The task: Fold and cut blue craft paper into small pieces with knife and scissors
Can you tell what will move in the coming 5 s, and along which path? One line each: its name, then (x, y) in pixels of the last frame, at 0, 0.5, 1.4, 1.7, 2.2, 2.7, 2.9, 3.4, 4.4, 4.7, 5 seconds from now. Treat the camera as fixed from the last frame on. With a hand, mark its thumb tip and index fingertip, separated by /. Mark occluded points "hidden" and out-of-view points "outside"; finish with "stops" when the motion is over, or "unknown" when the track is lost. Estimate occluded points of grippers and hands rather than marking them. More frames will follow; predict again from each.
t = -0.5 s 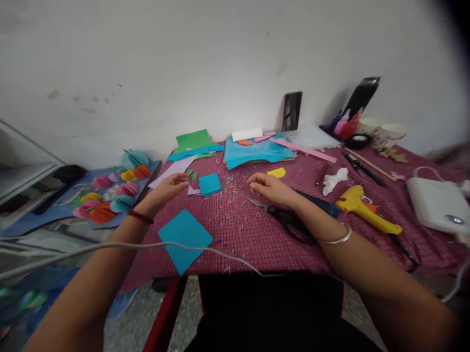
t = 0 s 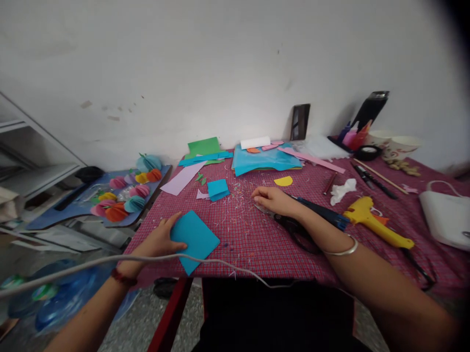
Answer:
blue craft paper sheet: (195, 240) hidden (264, 183) (269, 182) (269, 180) (261, 181) (261, 181) (257, 186) (264, 193) (263, 193) (261, 194)
left hand: (185, 244)/(183, 215) (221, 186)/(220, 177) (252, 185)/(254, 183) (248, 185)/(248, 178) (236, 174)/(240, 172) (253, 188)/(256, 183) (251, 186)/(255, 176) (254, 192)/(252, 187) (264, 195)/(262, 190) (264, 196)/(261, 190) (262, 197)/(259, 192)
right hand: (256, 199)/(253, 201) (262, 184)/(250, 185) (263, 182)/(260, 178) (265, 183)/(261, 178) (274, 181)/(264, 181) (275, 184)/(260, 181) (272, 187)/(256, 184) (267, 182)/(253, 171) (260, 183)/(263, 192) (258, 186)/(261, 192) (256, 188)/(258, 192)

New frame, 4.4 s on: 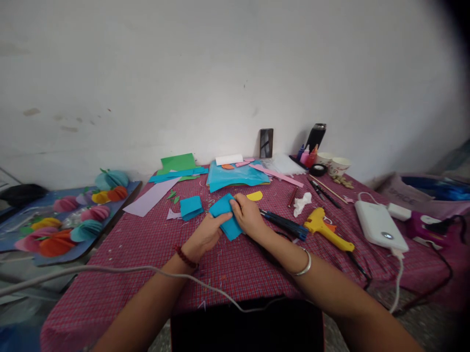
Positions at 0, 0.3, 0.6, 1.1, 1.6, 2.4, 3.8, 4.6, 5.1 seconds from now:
blue craft paper sheet: (225, 215) (224, 215) (223, 216) (223, 209) (227, 217) (225, 213) (229, 210) (229, 213) (216, 203)
right hand: (231, 201)/(234, 209) (229, 204)/(232, 210) (227, 206)/(230, 210) (227, 203)/(227, 195) (221, 219)/(221, 214) (218, 218)/(216, 212) (228, 206)/(229, 203) (229, 201)/(231, 206) (224, 207)/(224, 207)

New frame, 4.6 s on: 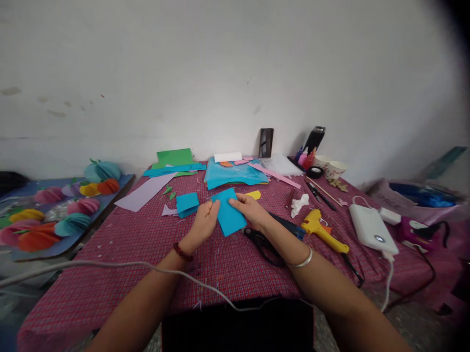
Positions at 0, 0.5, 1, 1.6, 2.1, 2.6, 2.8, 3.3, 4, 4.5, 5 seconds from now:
blue craft paper sheet: (228, 211) (215, 201) (220, 204) (213, 195) (218, 195) (221, 194) (221, 194) (229, 206) (231, 205) (239, 214) (227, 202)
left hand: (219, 201)/(212, 214) (204, 196)/(203, 206) (211, 200)/(211, 206) (202, 196)/(206, 211) (207, 196)/(212, 215) (217, 199)/(219, 214) (223, 203)/(221, 217) (232, 211)/(226, 220) (231, 213)/(222, 224) (235, 219)/(224, 228) (225, 206)/(218, 217)
right hand: (229, 199)/(230, 204) (224, 206)/(224, 206) (227, 208)/(223, 203) (233, 200)/(226, 192) (224, 207)/(224, 216) (221, 208)/(226, 214) (223, 206)/(226, 211) (229, 208)/(228, 206) (240, 203)/(236, 200) (241, 194)/(243, 195) (241, 189)/(243, 197)

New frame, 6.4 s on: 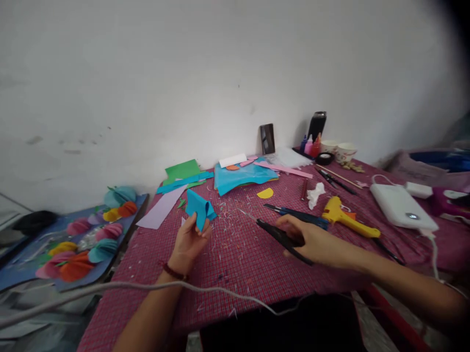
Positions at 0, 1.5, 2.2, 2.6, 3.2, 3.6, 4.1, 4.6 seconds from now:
blue craft paper sheet: (200, 208) (214, 218) (216, 218) (216, 220) (233, 234) (234, 234) (229, 244) (229, 244)
black-handled scissors: (276, 234) (258, 241) (260, 243) (259, 246) (265, 243) (262, 239) (265, 223) (269, 226)
left hand: (200, 213)/(195, 227) (211, 221)/(207, 233) (214, 222)/(209, 236) (214, 222)/(209, 237) (230, 235)/(224, 252) (232, 235)/(226, 251) (210, 220)/(204, 228) (218, 237)/(214, 247)
right hand: (285, 249)/(273, 230) (274, 252)/(247, 247) (276, 240)/(255, 249) (274, 249)/(252, 256) (275, 240)/(254, 251) (268, 240)/(261, 255) (272, 225)/(265, 217) (245, 229)/(239, 226)

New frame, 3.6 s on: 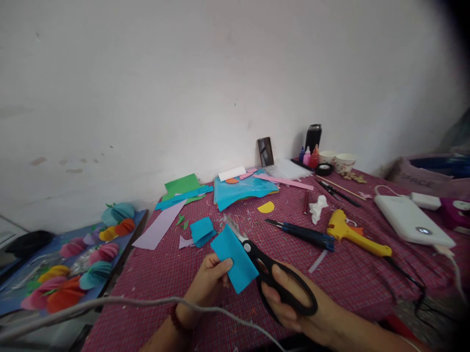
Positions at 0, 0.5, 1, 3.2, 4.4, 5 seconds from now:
blue craft paper sheet: (234, 257) (230, 268) (230, 268) (230, 268) (232, 266) (229, 228)
black-handled scissors: (264, 264) (267, 242) (271, 245) stops
left hand: (232, 260)/(226, 278) (209, 241)/(203, 250) (218, 261)/(214, 272) unknown
right hand: (271, 267)/(264, 284) (275, 245)/(267, 236) (247, 251)/(240, 247) (273, 187)/(274, 186) (249, 234)/(245, 235) (248, 221)/(234, 220)

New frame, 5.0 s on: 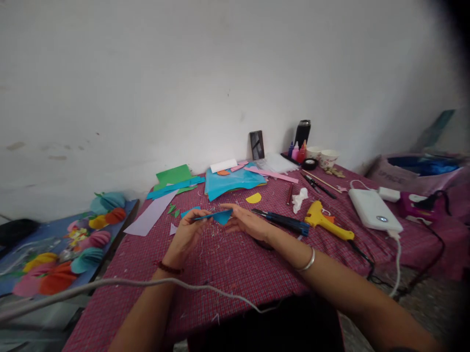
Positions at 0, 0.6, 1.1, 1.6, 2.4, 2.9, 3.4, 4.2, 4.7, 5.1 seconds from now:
blue craft paper sheet: (217, 216) (218, 217) (215, 212) (221, 216) (218, 219) (220, 224) (224, 223) (225, 228) (221, 232) (217, 229)
left hand: (208, 220)/(203, 218) (208, 219)/(210, 216) (198, 214)/(201, 214) (201, 216)/(208, 215) (194, 217)/(205, 213) (203, 213)/(210, 217) (212, 219)/(213, 217) (214, 222)/(209, 238) (205, 218)/(220, 224) (200, 221)/(216, 224)
right hand: (233, 209)/(221, 208) (236, 200)/(227, 202) (239, 186)/(236, 184) (233, 201)/(224, 203) (228, 217)/(223, 204) (224, 231)/(219, 206) (229, 210)/(228, 219) (234, 214)/(231, 216) (228, 226)/(220, 229) (226, 228)/(220, 228)

